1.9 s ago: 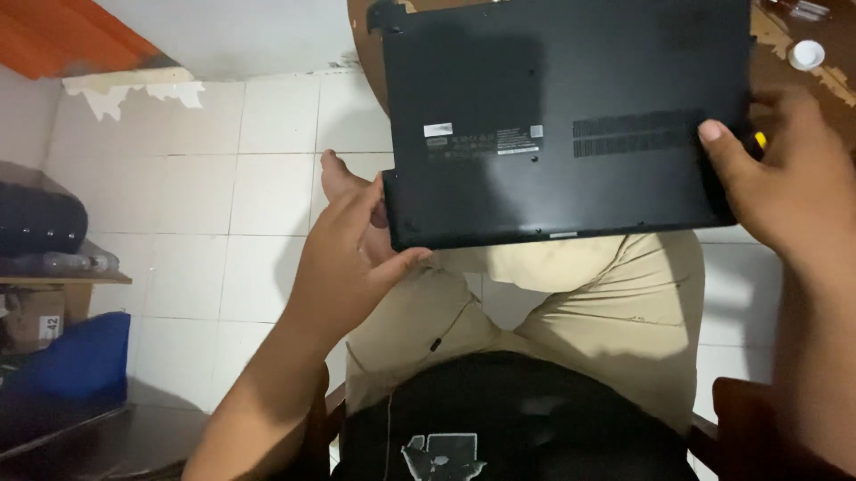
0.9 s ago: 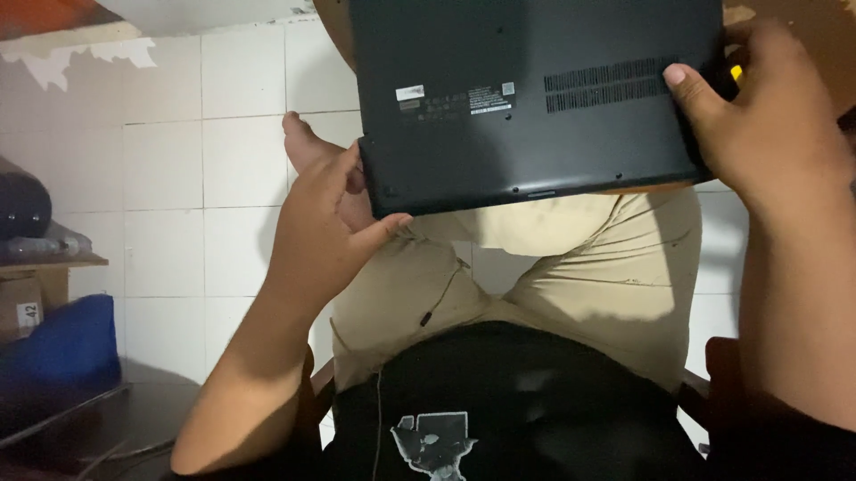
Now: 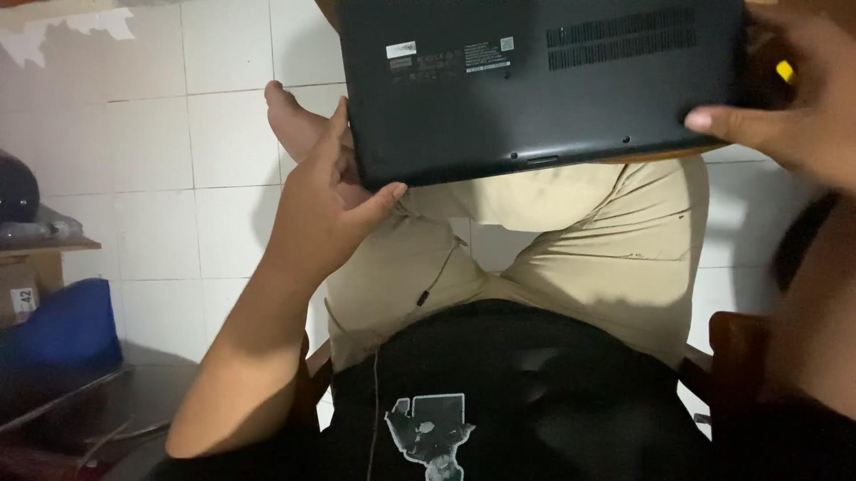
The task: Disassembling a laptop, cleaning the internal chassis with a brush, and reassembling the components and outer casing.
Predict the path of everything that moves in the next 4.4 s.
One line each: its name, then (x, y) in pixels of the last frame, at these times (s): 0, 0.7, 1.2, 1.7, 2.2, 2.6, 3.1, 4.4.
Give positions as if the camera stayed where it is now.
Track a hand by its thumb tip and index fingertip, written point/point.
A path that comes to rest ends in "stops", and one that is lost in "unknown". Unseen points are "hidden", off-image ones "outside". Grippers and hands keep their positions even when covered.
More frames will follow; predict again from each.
black laptop with bottom cover: (542, 47) (546, 52) (523, 56) (461, 75) (451, 77) (482, 70) (542, 52) (506, 59)
screwdriver with yellow and black handle: (785, 72) (758, 125) (651, 180) (502, 178) (510, 180) (499, 177) (529, 165) outside
left hand: (399, 194)/(349, 100) (380, 176)/(360, 97) (370, 184)/(338, 95) (364, 177)/(355, 113) (360, 186)/(327, 95) (355, 33)/outside (412, 16)/outside (518, 149)/outside
right hand: (705, 122)/(703, 24) (689, 155)/(728, 33) (607, 166)/(599, 82) (425, 190)/(409, 138) (452, 184)/(401, 141) (421, 187)/(378, 149) (442, 198)/(390, 140) outside

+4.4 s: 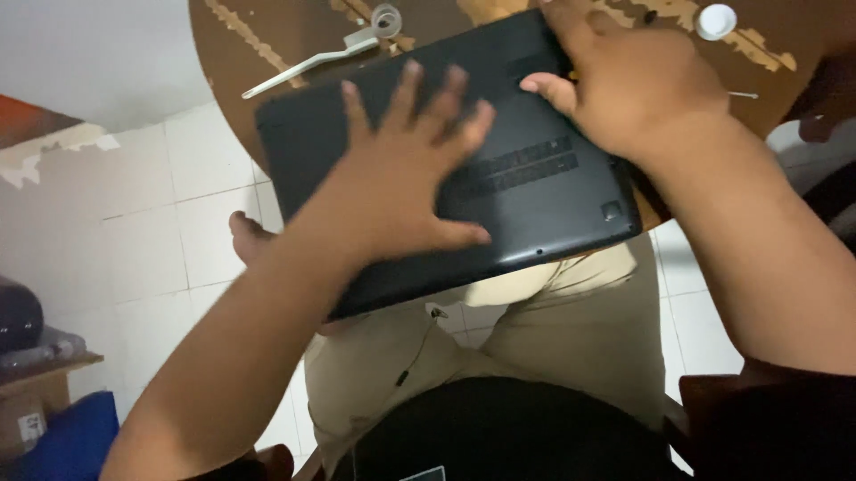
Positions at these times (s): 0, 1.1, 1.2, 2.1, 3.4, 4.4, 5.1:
black laptop with bottom cover: (448, 167) (442, 156) (445, 153) (437, 194) (495, 270) (432, 279) (416, 296)
screwdriver with yellow and black handle: (655, 86) (702, 237) (700, 240) (655, 269) (693, 372) (708, 345) (589, 261)
left hand: (475, 241)/(489, 112) (479, 239)/(524, 196) (475, 249)/(524, 196) (495, 279)/(505, 263) (432, 416)/(429, 412) (253, 370)/(266, 351) (274, 315)/(283, 295)
right hand: (538, 76)/outside (590, 237)/(617, 157) (591, 238)/(618, 161) (566, 278)/(562, 280) (670, 269)/(643, 250) (592, 324)/(596, 290) (535, 260)/(539, 229)

